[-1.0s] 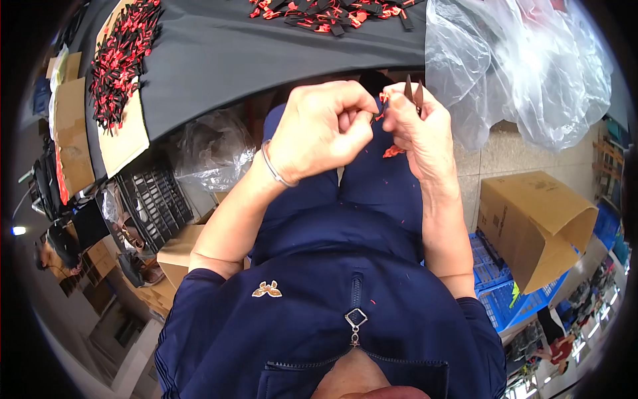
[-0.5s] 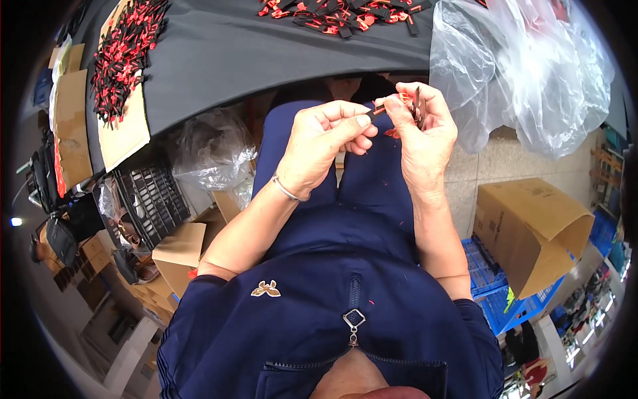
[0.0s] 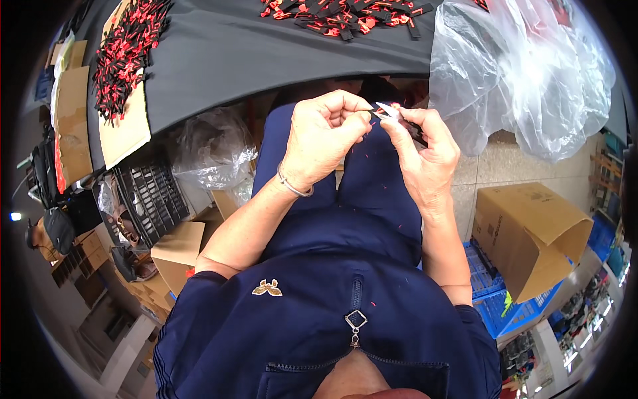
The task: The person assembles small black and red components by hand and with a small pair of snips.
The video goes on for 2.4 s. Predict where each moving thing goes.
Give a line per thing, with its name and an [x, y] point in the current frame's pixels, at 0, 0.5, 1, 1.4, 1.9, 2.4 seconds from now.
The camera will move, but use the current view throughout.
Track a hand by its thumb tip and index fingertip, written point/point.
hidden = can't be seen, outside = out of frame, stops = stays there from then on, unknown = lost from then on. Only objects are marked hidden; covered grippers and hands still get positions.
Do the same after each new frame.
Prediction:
small metal snips: [401, 121] [392, 116] [401, 94] [402, 91] [409, 86] [390, 94]
small black and red component: hidden hidden hidden [273, 1] [279, 10] [368, 73]
left hand: [366, 114]/[370, 111] [349, 107]/[356, 106] [220, 22]/[227, 15] [263, 9]/[261, 6] [265, 12]/[276, 18] [347, 78]/[356, 83]
right hand: [387, 123]/[403, 117] [383, 115]/[394, 111] [389, 96]/[397, 88] [389, 95]/[397, 86] [393, 86]/[404, 77] [376, 96]/[394, 87]

